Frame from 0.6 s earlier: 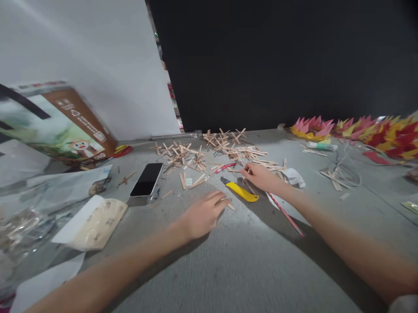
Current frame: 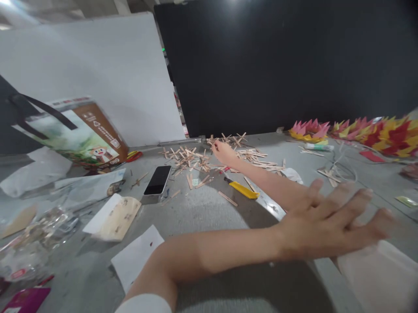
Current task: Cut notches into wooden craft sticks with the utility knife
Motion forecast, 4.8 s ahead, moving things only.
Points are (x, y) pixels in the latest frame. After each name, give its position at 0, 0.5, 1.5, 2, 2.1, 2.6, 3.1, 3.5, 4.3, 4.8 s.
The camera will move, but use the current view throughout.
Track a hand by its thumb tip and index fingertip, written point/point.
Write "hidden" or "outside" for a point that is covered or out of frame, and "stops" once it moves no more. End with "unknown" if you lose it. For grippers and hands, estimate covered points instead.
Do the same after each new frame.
yellow utility knife: (242, 189) (242, 189) (242, 189) (242, 189) (242, 189) (242, 189) (242, 189) (242, 189) (242, 179) (244, 180)
white paper sheet: (136, 257) (136, 257) (136, 257) (136, 257) (136, 257) (136, 257) (110, 279) (90, 284) (97, 260) (101, 244)
wooden craft stick: (204, 180) (204, 180) (204, 180) (204, 180) (204, 180) (204, 180) (204, 180) (204, 180) (210, 179) (228, 184)
left hand: (370, 239)/(389, 215) (323, 184)/(341, 169) (277, 165)/(298, 145) (279, 180)/(296, 154) (282, 190)/(298, 164) (180, 172)/(192, 168) (189, 149)/(201, 142) (194, 160)/(195, 160) (210, 177)/(209, 186) (231, 198)/(226, 201)

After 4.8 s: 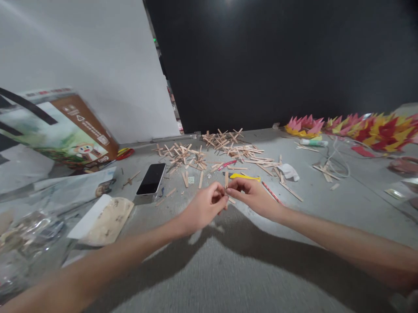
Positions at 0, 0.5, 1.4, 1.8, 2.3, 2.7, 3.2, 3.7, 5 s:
red patterned pencil: (271, 192) (271, 192) (271, 192) (271, 192) (271, 192) (271, 192) (271, 192) (272, 205) (252, 187)
wooden craft stick: (227, 183) (233, 185) (281, 165) (277, 159) stops
wooden craft stick: (184, 179) (184, 179) (185, 176) (190, 171) (230, 206) (228, 209) (232, 230) hidden (221, 211)
wooden craft stick: hidden hidden hidden hidden (249, 187) (250, 176) (246, 177) (242, 177) (242, 177)
left hand: (230, 197)/(225, 200) (231, 198)/(228, 206) (183, 179)/(180, 184) (187, 177)/(187, 182) (228, 214)/(224, 222) (233, 216)/(234, 204) (233, 225)/(237, 224) (225, 209)/(232, 200) (214, 199)/(220, 192)
right hand: (227, 190)/(229, 195) (232, 187)/(236, 194) (282, 173)/(290, 176) (276, 162)/(275, 166) (246, 190)/(243, 190) (255, 175)/(253, 171) (254, 183)/(255, 182) (272, 195)/(265, 190) (253, 182)/(256, 180)

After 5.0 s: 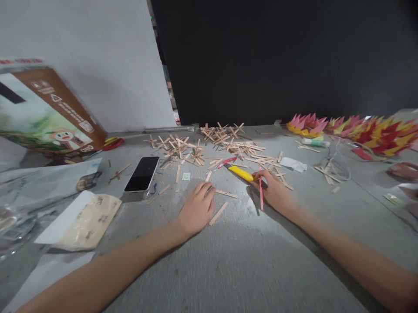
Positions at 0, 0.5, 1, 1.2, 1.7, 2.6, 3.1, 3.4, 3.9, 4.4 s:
yellow utility knife: (241, 173) (250, 165) (257, 165) (253, 166) stops
red patterned pencil: (261, 193) (273, 186) (275, 180) (272, 184) (263, 196) (264, 204) (264, 203) (265, 202) (255, 199) (228, 181)
notched wooden craft stick: (226, 194) (226, 194) (226, 194) (226, 194) (226, 194) (225, 197) (231, 210) (237, 227) (226, 198) (215, 173)
wooden craft stick: (252, 181) (252, 181) (252, 181) (252, 181) (252, 181) (241, 193) (241, 193) (244, 191) (238, 189) (219, 186)
left hand: (212, 198)/(217, 191) (209, 199)/(219, 193) (210, 198)/(216, 188) (210, 198)/(220, 196) (212, 199)/(221, 196) (217, 197)/(215, 200) (213, 209)/(219, 210) (215, 224)/(220, 230) (214, 205)/(217, 208) (210, 177)/(209, 177)
right hand: (254, 181)/(256, 180) (263, 176)/(270, 174) (267, 173)/(272, 172) (265, 175)/(267, 173) (259, 185)/(257, 186) (257, 192)/(253, 195) (259, 191)/(253, 194) (259, 192)/(254, 194) (252, 190)/(247, 191) (231, 177)/(224, 172)

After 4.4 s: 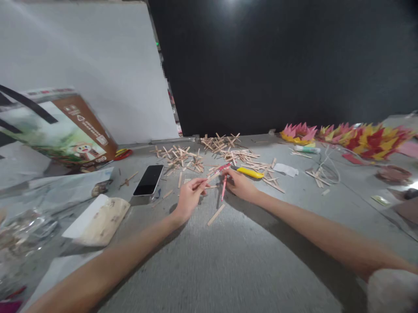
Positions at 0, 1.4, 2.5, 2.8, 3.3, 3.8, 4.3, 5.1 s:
yellow utility knife: (249, 173) (233, 186) stops
red patterned pencil: (224, 185) (224, 176) stops
notched wooden craft stick: (211, 177) (218, 177) stops
left hand: (208, 181)/(207, 182) (219, 181)/(218, 185) (219, 181)/(219, 192) stops
right hand: (228, 182)/(221, 177) (236, 191)/(230, 185) (238, 190)/(227, 180) stops

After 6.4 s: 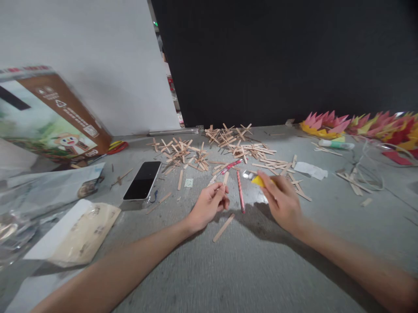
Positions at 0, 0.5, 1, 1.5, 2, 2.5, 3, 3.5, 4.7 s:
yellow utility knife: (259, 181) (257, 185) (261, 186) (247, 194) (250, 190) (258, 204) (267, 186) (274, 175) (254, 201)
notched wooden craft stick: (225, 181) (225, 180) (230, 185) (234, 200) (231, 192) (225, 186) (236, 202) stops
left hand: (228, 185)/(227, 194) (226, 185)/(227, 181) (230, 190)/(230, 177) (239, 208)/(243, 193) (231, 201)/(235, 182) (233, 191)/(224, 173) (239, 212)/(244, 190) (241, 214)/(236, 180) (243, 220)/(241, 193)
right hand: (263, 191)/(254, 174) (263, 192)/(253, 181) (254, 193)/(251, 186) (241, 200)/(243, 207) (244, 195)/(247, 204) (255, 204)/(251, 204) (258, 187)/(258, 184) (267, 175)/(264, 169) (259, 203)/(249, 201)

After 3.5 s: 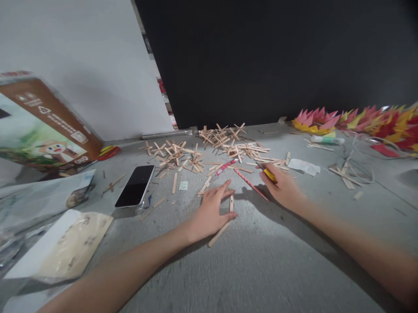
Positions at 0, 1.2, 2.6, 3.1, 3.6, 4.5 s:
yellow utility knife: (268, 174) (250, 201) (249, 202) (249, 202) (251, 205) hidden
left hand: (237, 214)/(231, 180) (239, 221)/(236, 193) stops
right hand: (262, 174)/(258, 168) (254, 203)/(245, 201) (254, 204)/(247, 201) (257, 206)/(246, 200) (253, 208)/(255, 208) unknown

